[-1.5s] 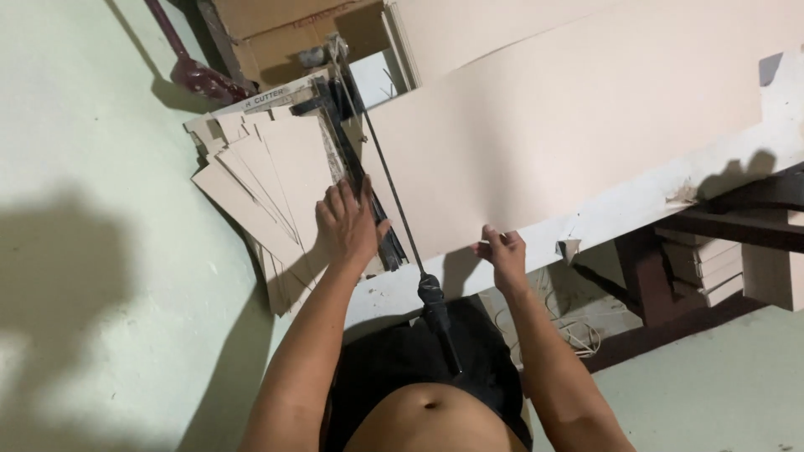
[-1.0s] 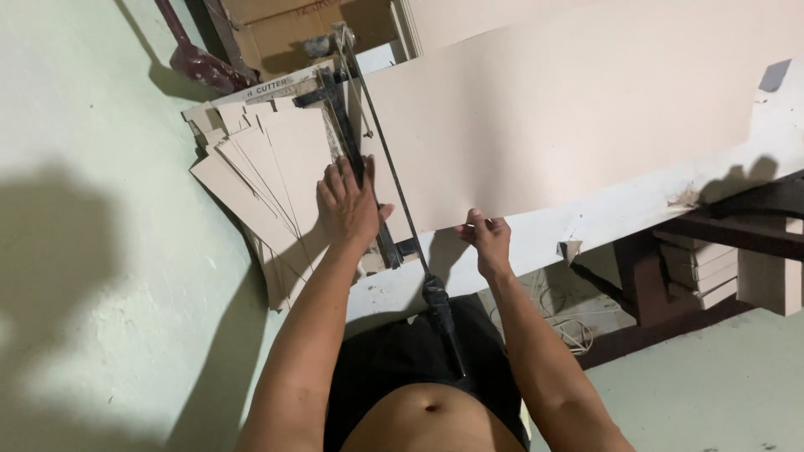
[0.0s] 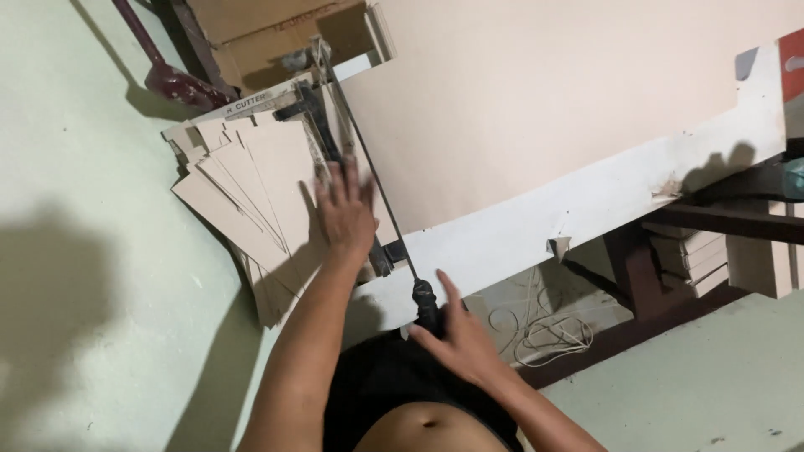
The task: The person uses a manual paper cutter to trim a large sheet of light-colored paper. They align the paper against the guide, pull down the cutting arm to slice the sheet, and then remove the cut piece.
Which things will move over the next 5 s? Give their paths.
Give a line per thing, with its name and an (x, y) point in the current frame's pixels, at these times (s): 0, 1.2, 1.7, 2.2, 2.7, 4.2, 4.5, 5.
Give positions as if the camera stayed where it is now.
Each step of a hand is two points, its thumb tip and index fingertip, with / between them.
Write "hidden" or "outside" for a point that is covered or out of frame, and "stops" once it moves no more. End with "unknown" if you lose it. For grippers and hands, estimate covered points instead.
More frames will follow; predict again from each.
large beige paper sheet: (546, 116) (526, 119) (524, 117) (546, 123) (535, 142) (535, 126) (529, 144) (515, 127)
beige paper strip: (356, 157) (292, 180) (292, 180) (292, 180) hidden hidden hidden hidden
beige paper strip: hidden hidden hidden (355, 162) (298, 187) hidden hidden hidden
beige paper strip: hidden hidden hidden hidden hidden (337, 188) (295, 184) (297, 186)
left hand: (384, 222)/(364, 182) (384, 226)/(356, 170) (378, 226)/(353, 170) (373, 237)/(395, 221) (354, 244)/(353, 239) (395, 259)/(383, 267) (358, 254)/(355, 234) (379, 231)/(352, 174)
right hand: (418, 329)/(439, 272) (455, 217)/(450, 225) (419, 321)/(426, 274) (450, 286)/(440, 257) (468, 224)/(467, 241) (471, 206)/(484, 212) (469, 229)/(469, 245) (434, 250)/(438, 255)

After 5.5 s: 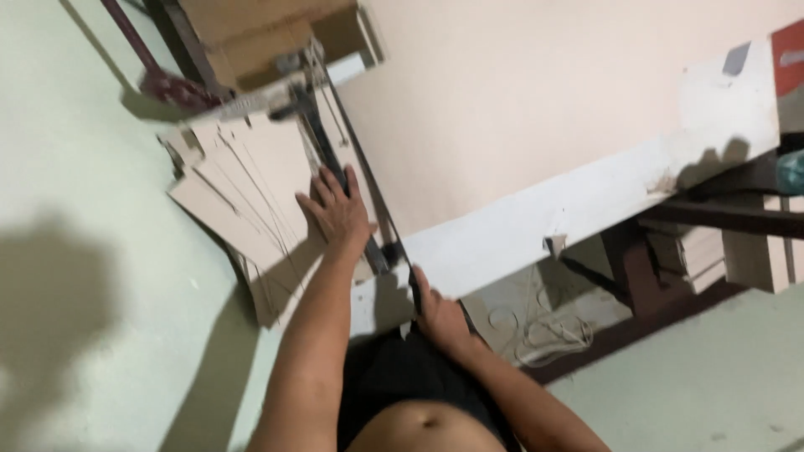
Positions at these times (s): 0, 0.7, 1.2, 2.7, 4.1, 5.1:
large beige paper sheet: (521, 119) (521, 119) (505, 141) (508, 123) (508, 123) (485, 126)
beige paper strip: (352, 159) (344, 177) (279, 174) hidden hidden hidden
beige paper strip: hidden hidden hidden hidden (350, 162) (287, 176)
left hand: (374, 225)/(345, 166) (375, 259)/(373, 257) (359, 225)/(351, 193) (350, 269)/(352, 276) (338, 185)/(356, 183) (376, 219)/(344, 162)
right hand: (419, 302)/(417, 259) (460, 214)/(471, 218) (449, 226)/(449, 235) (474, 198)/(480, 206) (419, 307)/(425, 270) (445, 216)/(444, 234)

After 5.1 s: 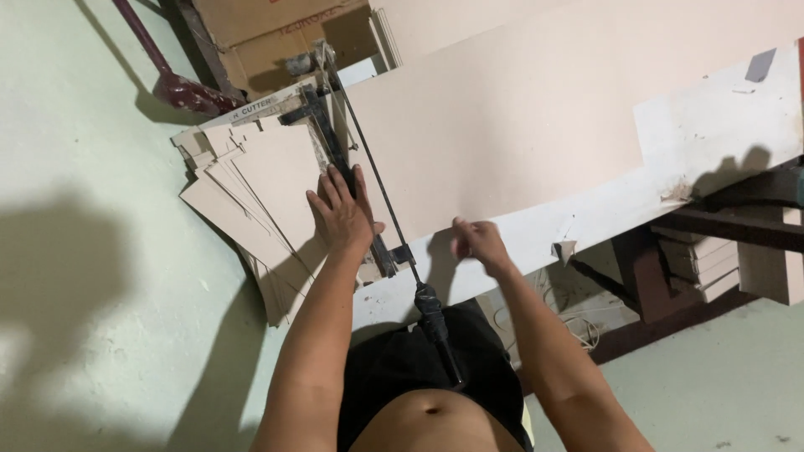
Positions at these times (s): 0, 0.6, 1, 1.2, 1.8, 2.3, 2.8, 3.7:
beige paper strip: hidden (366, 165) (359, 166) (302, 193) (296, 185) (296, 185) (296, 185) hidden
beige paper strip: hidden hidden hidden hidden hidden hidden (364, 168) (307, 209)
left hand: (384, 227)/(355, 169) (385, 228)/(355, 171) (381, 207)/(392, 209) (350, 277)/(347, 284) (383, 227)/(356, 167) (379, 227)/(354, 166) (382, 232)/(357, 175) (350, 295)/(357, 288)
right hand: (454, 226)/(452, 243) (430, 304)/(427, 263) (447, 279)/(435, 271) (485, 200)/(487, 211) (455, 220)/(451, 230) (413, 329)/(426, 280) (423, 320)/(431, 280) (525, 197)/(515, 208)

